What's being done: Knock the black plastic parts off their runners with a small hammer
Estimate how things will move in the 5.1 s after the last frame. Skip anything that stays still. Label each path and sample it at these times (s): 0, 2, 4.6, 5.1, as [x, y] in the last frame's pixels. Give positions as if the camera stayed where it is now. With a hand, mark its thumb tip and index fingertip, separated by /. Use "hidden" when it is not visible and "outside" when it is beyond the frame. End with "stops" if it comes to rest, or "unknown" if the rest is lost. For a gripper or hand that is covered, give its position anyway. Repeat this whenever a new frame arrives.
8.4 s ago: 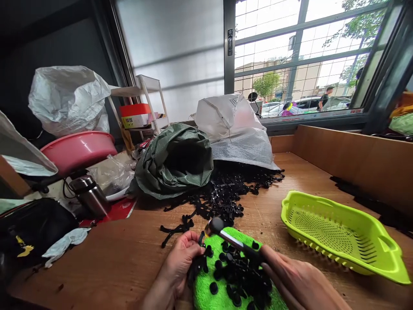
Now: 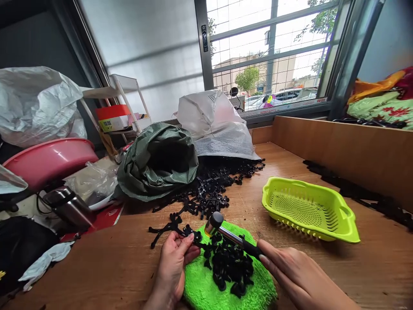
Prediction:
small hammer with black handle: [247, 246] [286, 235] hidden hidden

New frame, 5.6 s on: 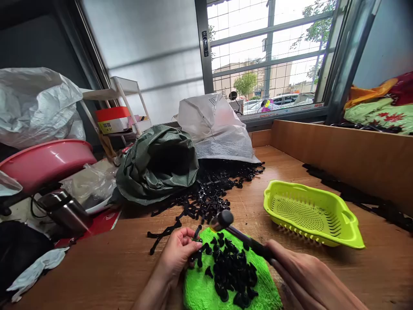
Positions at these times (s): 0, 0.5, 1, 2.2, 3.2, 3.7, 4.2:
small hammer with black handle: [253, 245] [237, 253] [253, 239] [257, 251] [247, 258] [250, 266] [232, 256]
black plastic runner with parts: [197, 246] [196, 247] [198, 245] [205, 248] [203, 252] [176, 257] [171, 257]
left hand: [205, 242]/[198, 240] [205, 244]/[199, 240] [202, 245]/[199, 234] [208, 243]/[213, 241] [208, 242]/[213, 243] [177, 257]/[176, 248] [176, 257]/[170, 250]
right hand: [267, 265]/[254, 269] [258, 259]/[253, 269] [267, 250]/[260, 260] [277, 259]/[268, 266] [266, 267]/[265, 277] [286, 278]/[272, 285] [252, 263]/[248, 269]

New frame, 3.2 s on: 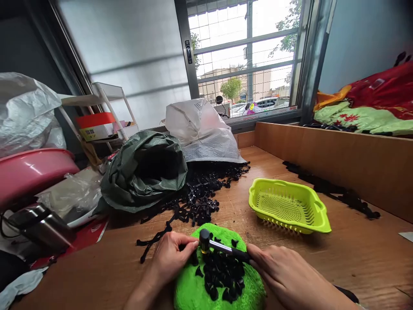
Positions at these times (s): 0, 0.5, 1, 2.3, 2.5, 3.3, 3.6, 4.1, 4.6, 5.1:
small hammer with black handle: [235, 252] [237, 260] [222, 252] [223, 258] [228, 247] [220, 247] [232, 243] [238, 248] [227, 242] [233, 241]
black plastic runner with parts: [194, 252] [166, 260] [161, 261] [174, 261] [176, 263] [174, 261] [180, 241] [185, 238] stops
left hand: [199, 242]/[203, 243] [167, 259]/[167, 251] [167, 260]/[161, 254] [182, 251]/[172, 250] [182, 251]/[172, 252] [174, 257]/[168, 252] [175, 239]/[169, 239] [182, 235]/[175, 237] [181, 236]/[179, 235] [182, 235]/[179, 235]
right hand: [251, 259]/[251, 268] [268, 265]/[257, 275] [239, 256]/[236, 262] [251, 264]/[245, 273] [248, 262]/[242, 273] [239, 252]/[237, 260] [250, 251]/[245, 258] [258, 257]/[250, 262] [245, 245]/[244, 257] [250, 256]/[246, 267]

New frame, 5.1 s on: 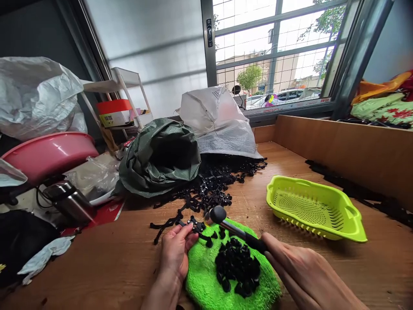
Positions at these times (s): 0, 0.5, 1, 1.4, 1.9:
small hammer with black handle: [248, 238] [237, 248] [235, 246] [241, 247] [251, 244]
right hand: [267, 255]/[260, 266] [261, 256]/[260, 268] [258, 258]/[253, 265] [262, 256]/[255, 263] [272, 256]/[263, 262]

